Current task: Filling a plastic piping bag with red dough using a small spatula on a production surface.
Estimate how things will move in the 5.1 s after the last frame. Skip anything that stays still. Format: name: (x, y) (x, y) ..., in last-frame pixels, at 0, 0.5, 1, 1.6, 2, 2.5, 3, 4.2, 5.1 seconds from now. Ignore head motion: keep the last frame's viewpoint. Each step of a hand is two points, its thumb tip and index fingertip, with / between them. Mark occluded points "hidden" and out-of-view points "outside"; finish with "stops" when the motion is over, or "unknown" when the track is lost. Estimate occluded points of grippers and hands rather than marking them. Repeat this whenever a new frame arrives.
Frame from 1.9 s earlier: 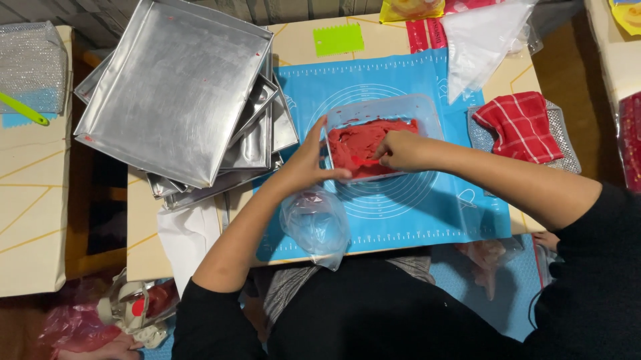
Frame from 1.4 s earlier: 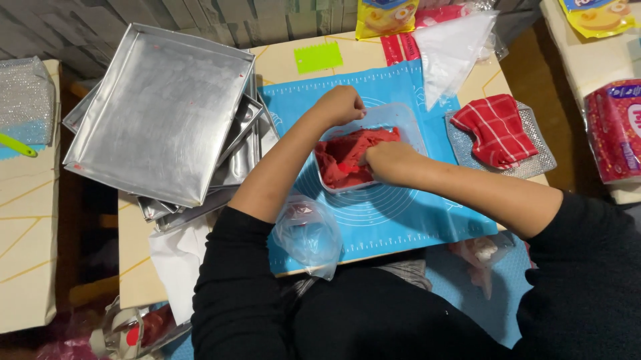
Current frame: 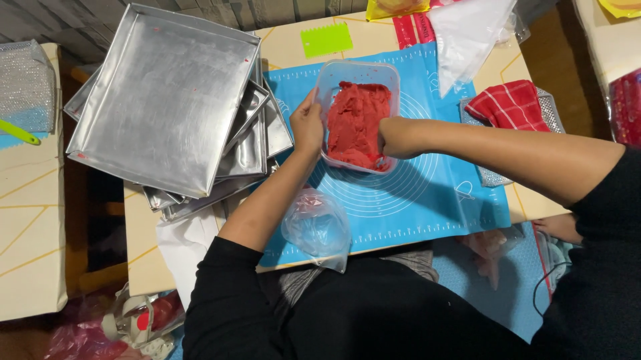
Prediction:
clear plastic tub of red dough: (358, 117) (360, 119) (357, 118) (360, 120) (358, 120) (340, 123) stops
red silicone spatula: (382, 152) (382, 152) (373, 160) (376, 159) (377, 157) (391, 138) (366, 223) (336, 177) (320, 167)
clear plastic piping bag: (317, 225) (317, 225) (317, 225) (317, 225) (317, 225) (317, 225) (317, 225) (310, 199) (318, 197)
left hand: (318, 112)/(315, 87) (320, 114)/(315, 89) (321, 116)/(312, 94) (324, 112)/(315, 95) (324, 111)/(311, 103) (279, 118)/(291, 112) (296, 244)/(267, 228) (299, 202)/(297, 208) (300, 190)/(300, 197)
right hand: (388, 152)/(385, 155) (382, 159)/(379, 162) (374, 160)/(369, 163) (379, 157)/(372, 155) (380, 156)/(372, 153) (401, 142)/(389, 135) (391, 229)/(367, 221) (355, 172)/(357, 177) (315, 158)/(309, 158)

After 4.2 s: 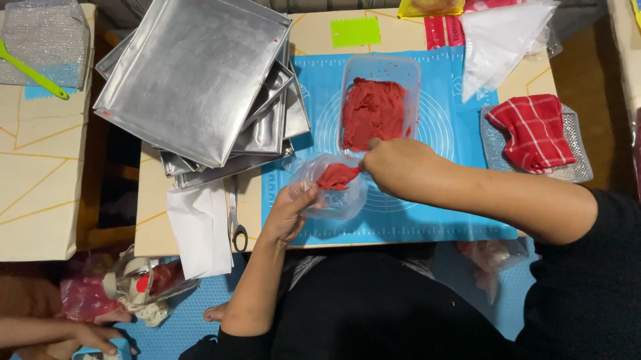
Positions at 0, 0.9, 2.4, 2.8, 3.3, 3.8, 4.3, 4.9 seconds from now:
red silicone spatula: (359, 168) (347, 155) (351, 184) (354, 198) (345, 195) (346, 203) (365, 190) (355, 221)
clear plastic piping bag: (329, 187) (337, 186) (327, 198) (329, 202) (319, 197) (319, 195) (329, 198) (322, 194)
left hand: (318, 188)/(315, 194) (322, 175)/(320, 183) (341, 206)/(321, 171) (314, 175)/(330, 172) (339, 208)/(326, 180) (304, 178)/(312, 171) (308, 176)/(323, 171) (296, 176)/(310, 162)
right hand: (378, 166)/(379, 171) (343, 145)/(338, 145) (344, 185)/(339, 187) (350, 200)/(346, 201) (351, 200)/(344, 200) (359, 221)/(352, 217) (398, 207)/(392, 203) (370, 246)/(370, 244)

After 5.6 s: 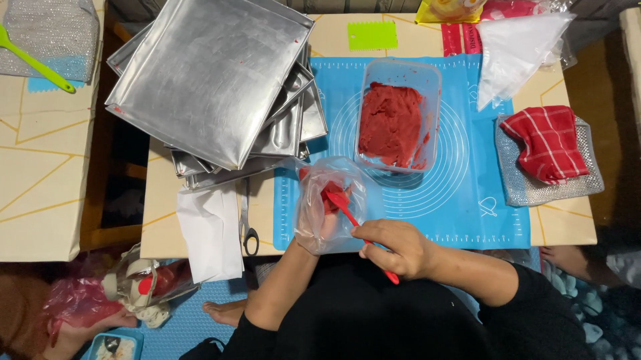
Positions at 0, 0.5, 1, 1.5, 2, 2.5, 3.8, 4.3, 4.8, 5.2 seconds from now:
clear plastic tub of red dough: (399, 117) (399, 117) (399, 117) (399, 117) (399, 117) (399, 117) (399, 117) (399, 117) (408, 106) (407, 105)
red silicone spatula: (361, 231) (382, 213) (418, 195) (446, 143) (451, 165) (451, 165) (451, 165) (444, 147) (452, 90) (424, 95)
clear plastic piping bag: (335, 203) (333, 198) (336, 193) (337, 200) (349, 220) (328, 203) (352, 185) (348, 192) stops
left hand: (319, 180)/(327, 172) (354, 216)/(332, 172) (354, 207)/(337, 166) (353, 208)/(340, 171) (342, 192)/(352, 186) (311, 197)/(313, 214) (350, 195)/(340, 195) (361, 139)/(358, 130) (372, 68)/(364, 61) (367, 70)/(369, 57)
right hand: (358, 247)/(352, 235) (402, 236)/(402, 232) (455, 218)/(455, 214) (505, 139)/(535, 122) (360, 196)/(371, 196) (354, 183)/(363, 194) (369, 167)/(377, 168) (444, 152)/(445, 153) (456, 112)/(441, 95) (426, 115)/(421, 105)

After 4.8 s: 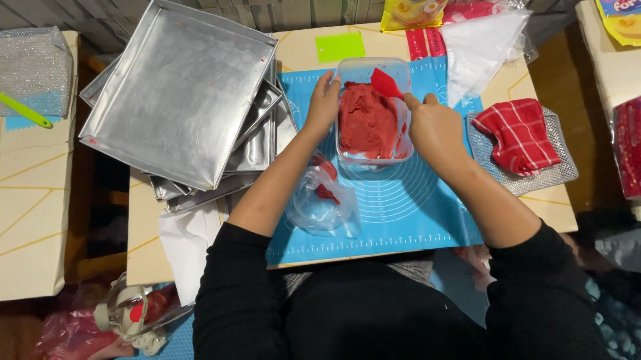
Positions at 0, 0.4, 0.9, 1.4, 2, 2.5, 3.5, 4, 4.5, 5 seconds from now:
red silicone spatula: (401, 96) (383, 101) (366, 108) (362, 111) (389, 107) (392, 200) (364, 196) (347, 178) (348, 173) (345, 172)
clear plastic piping bag: (322, 199) (322, 199) (322, 199) (322, 199) (322, 199) (322, 199) (340, 195) (331, 180) (330, 180) (324, 180)
left hand: (340, 78)/(332, 72) (335, 80)/(336, 68) (336, 80)/(334, 69) (336, 81)/(334, 69) (344, 97)/(330, 76) (318, 217)/(291, 188) (323, 197)/(324, 204) (321, 174)/(322, 167) (313, 175)/(315, 172) (317, 192)/(315, 194)
right hand: (422, 113)/(407, 98) (397, 118)/(392, 109) (378, 140)/(377, 124) (367, 127)/(363, 128) (394, 113)/(386, 108) (413, 216)/(395, 202) (382, 202)/(373, 187) (362, 177)/(357, 171) (370, 168)/(361, 168) (363, 170)/(355, 168)

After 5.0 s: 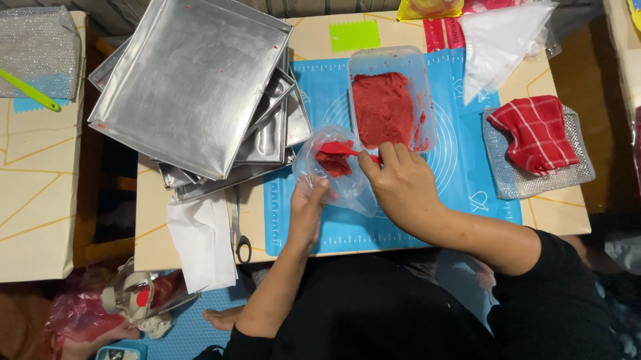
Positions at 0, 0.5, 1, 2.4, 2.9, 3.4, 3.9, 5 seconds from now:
red silicone spatula: (365, 155) (361, 163) (361, 164) (365, 162) (373, 174) (361, 167) (373, 166) (363, 182)
right hand: (375, 159)/(366, 156) (373, 165)/(365, 164) (381, 169)/(366, 162) (383, 170)/(373, 161) (399, 172)/(397, 177) (382, 165)/(378, 169) (401, 171)/(395, 170) (387, 188)/(375, 180)

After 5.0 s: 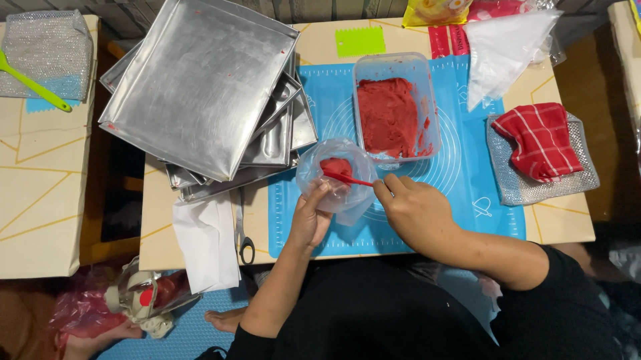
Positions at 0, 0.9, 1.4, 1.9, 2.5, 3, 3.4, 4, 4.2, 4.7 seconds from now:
clear plastic tub of red dough: (396, 108) (396, 108) (396, 108) (396, 108) (396, 108) (396, 108) (402, 112) (414, 102) (437, 82) (453, 70)
red silicone spatula: (371, 184) (384, 175) (370, 183) (380, 177) (436, 124) (442, 123) (442, 123) (448, 93) (471, 74) (489, 59)
right hand: (392, 192)/(381, 183) (407, 181)/(400, 180) (387, 187)/(378, 186) (396, 179)/(392, 179) (448, 135)/(448, 125) (438, 157)/(443, 162) (446, 125)/(445, 127) (457, 104)/(452, 104) (480, 84)/(475, 86) (525, 79)/(527, 78)

